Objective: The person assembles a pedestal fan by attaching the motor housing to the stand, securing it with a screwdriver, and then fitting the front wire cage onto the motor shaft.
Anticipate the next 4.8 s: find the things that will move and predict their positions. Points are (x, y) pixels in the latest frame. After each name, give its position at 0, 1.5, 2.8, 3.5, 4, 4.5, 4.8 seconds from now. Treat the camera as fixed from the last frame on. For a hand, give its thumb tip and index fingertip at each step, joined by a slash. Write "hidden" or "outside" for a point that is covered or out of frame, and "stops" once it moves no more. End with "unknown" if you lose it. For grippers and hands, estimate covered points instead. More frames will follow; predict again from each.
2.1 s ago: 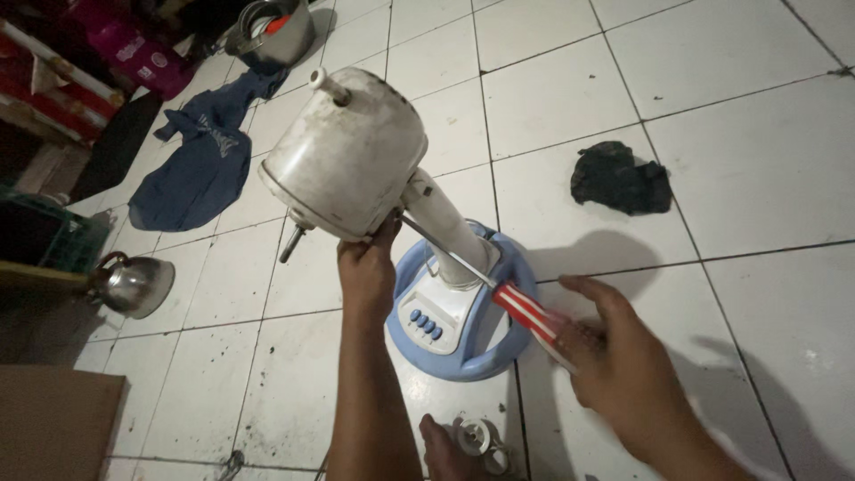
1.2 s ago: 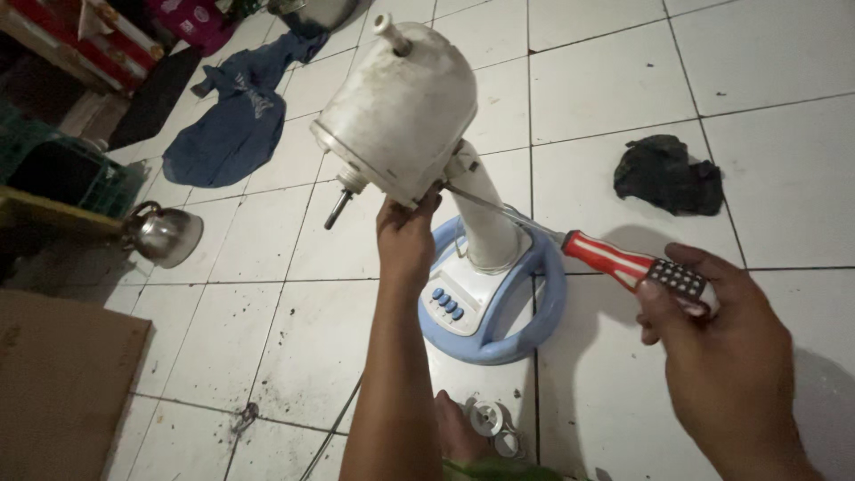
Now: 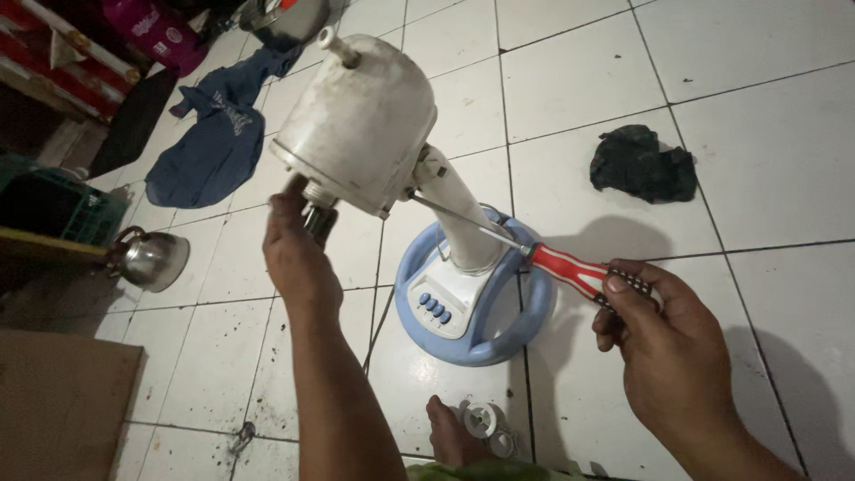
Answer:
flag-pattern screwdriver: (541, 255) (523, 281) (538, 244) (546, 239) (527, 236) (554, 219) (535, 216)
left hand: (271, 205)/(303, 182) (408, 202)/(404, 183) (415, 193)/(407, 179) stops
right hand: (616, 281)/(604, 272) (562, 353)/(590, 314) (589, 278)/(596, 248) (579, 254)/(588, 257) (563, 303)/(585, 244) (593, 263)/(606, 238) (606, 261)/(596, 213)

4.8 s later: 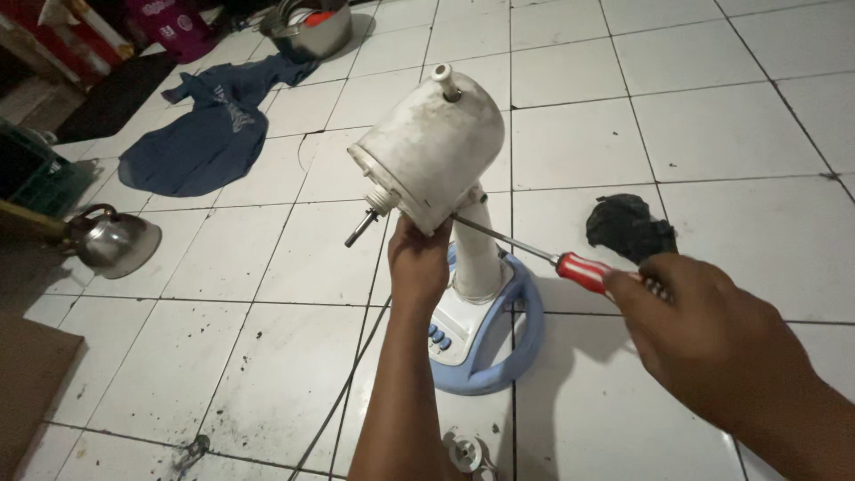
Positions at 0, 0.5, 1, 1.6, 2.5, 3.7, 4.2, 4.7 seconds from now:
flag-pattern screwdriver: (566, 265) (562, 275) (579, 255) (560, 287) (562, 284) (567, 277) (566, 271) (557, 294)
right hand: (628, 316)/(623, 272) (597, 302)/(623, 307) (612, 290)/(627, 273) (610, 333)/(629, 304) (607, 337)/(642, 306) (623, 325)/(645, 303) (620, 327)/(641, 296) (607, 331)/(620, 326)

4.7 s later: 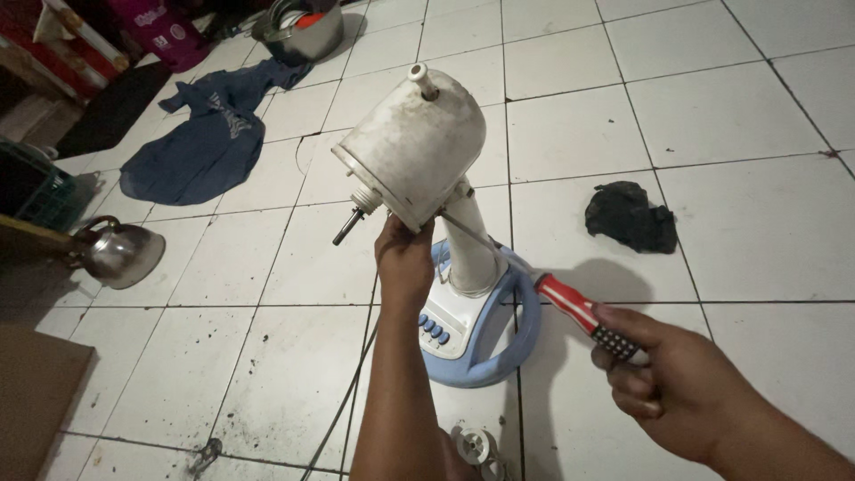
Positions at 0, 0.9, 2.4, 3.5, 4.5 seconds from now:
white fan body with blue base: (462, 210) (466, 209) (465, 208) (474, 224) (472, 220)
flag-pattern screwdriver: (546, 285) (551, 295) (615, 323) (621, 328) (611, 329)
left hand: (431, 216)/(430, 204) (443, 211)/(429, 189) (443, 206)/(401, 184) (501, 212)/(403, 196) (506, 211)/(413, 188)
right hand: (596, 319)/(610, 314) (598, 353)/(609, 303) (628, 373)/(650, 351) (646, 379)/(662, 353) (599, 368)/(618, 332)

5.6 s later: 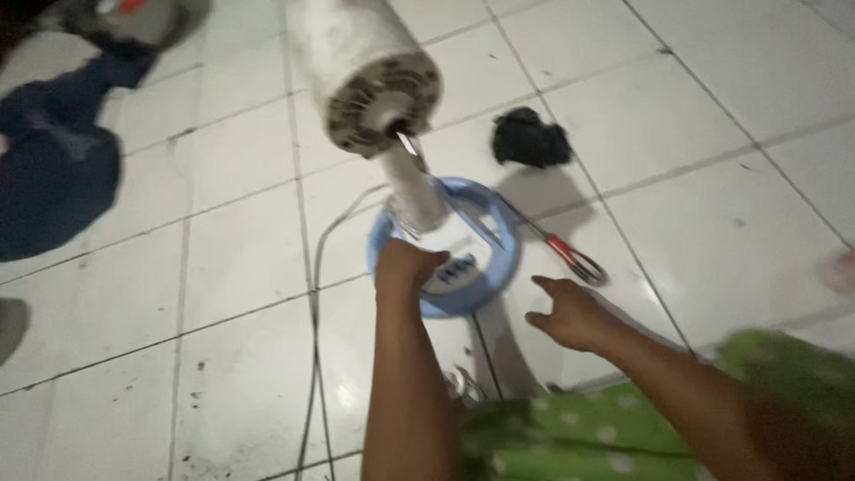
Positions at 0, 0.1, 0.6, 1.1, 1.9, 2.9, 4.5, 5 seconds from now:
white fan body with blue base: (403, 167) (402, 168) (397, 164) (397, 178) (365, 169) (366, 169) (379, 146) (379, 146)
flag-pattern screwdriver: (552, 240) (552, 240) (552, 240) (552, 240) (552, 240) (519, 258) (501, 235) hidden
round white blade cap: (457, 385) (457, 385) (457, 385) (457, 385) (466, 357) (484, 357) stops
left hand: (452, 255)/(417, 257) (462, 261)/(429, 261) (458, 271)/(423, 259) (398, 275)/(374, 262) (387, 341)/(376, 329) (424, 322)/(375, 284) outside outside
right hand: (528, 316)/(536, 274) (535, 327)/(543, 284) (496, 315)/(486, 281) (494, 366)/(486, 342) (468, 379)/(461, 345) (533, 285)/(541, 270) (498, 266)/(503, 245) unknown

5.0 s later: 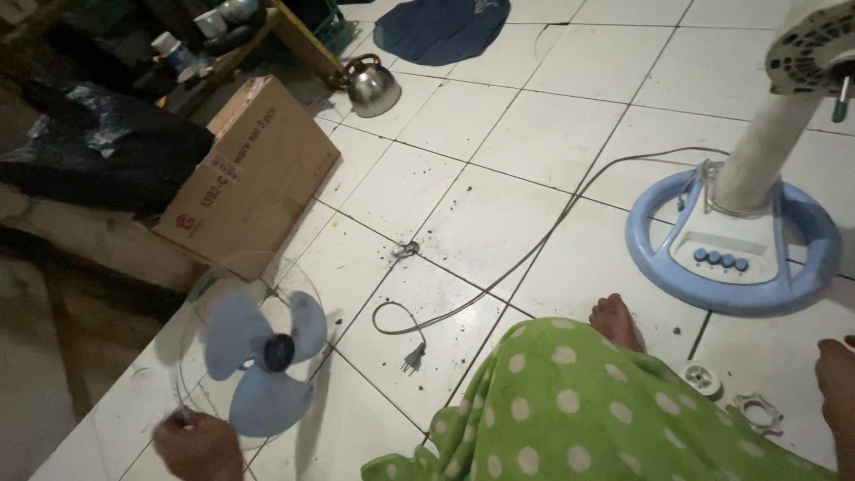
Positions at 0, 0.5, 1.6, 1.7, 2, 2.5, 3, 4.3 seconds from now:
round wire fan cage: (256, 354) (209, 238) hidden outside outside hidden hidden outside
blue fan blade: (275, 353) (335, 424) hidden hidden hidden hidden hidden hidden
left hand: (179, 407)/(176, 419) (117, 347)/(97, 359) (709, 50)/(659, 51) (758, 50)/(693, 41) outside (764, 70)/(711, 39) (680, 58)/(652, 40) (686, 75)/(667, 87)

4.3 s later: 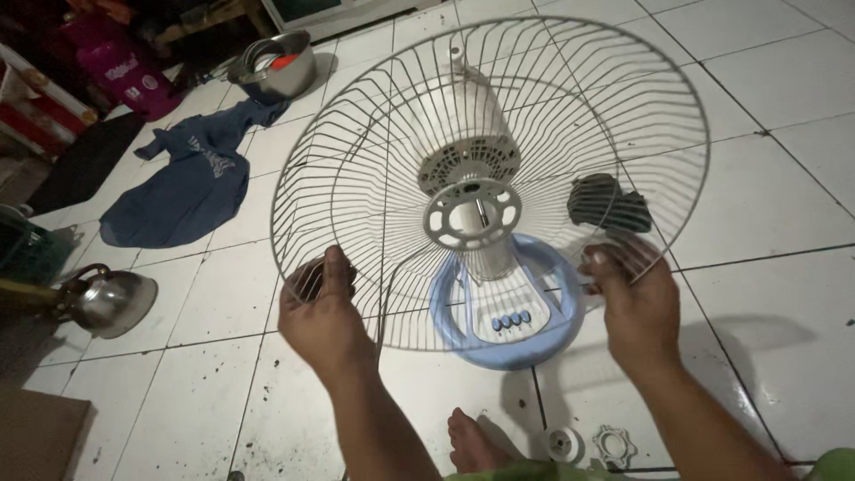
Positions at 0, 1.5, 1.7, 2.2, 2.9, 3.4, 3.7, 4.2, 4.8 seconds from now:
round wire fan cage: (473, 214) (480, 213) (490, 216) (474, 186) (472, 176) stops
left hand: (332, 251)/(329, 260) (350, 259)/(337, 267) (359, 260)/(344, 268) (358, 241)/(344, 252) (366, 233)/(346, 244) (361, 237)/(346, 244) (366, 235)/(343, 245) (421, 247)/(416, 253) (445, 246)/(458, 247)
right hand: (599, 257)/(605, 240) (603, 263)/(596, 250) (609, 269)/(602, 255) (588, 227)/(585, 211) (581, 209)/(581, 196) (571, 199)/(573, 191) stops

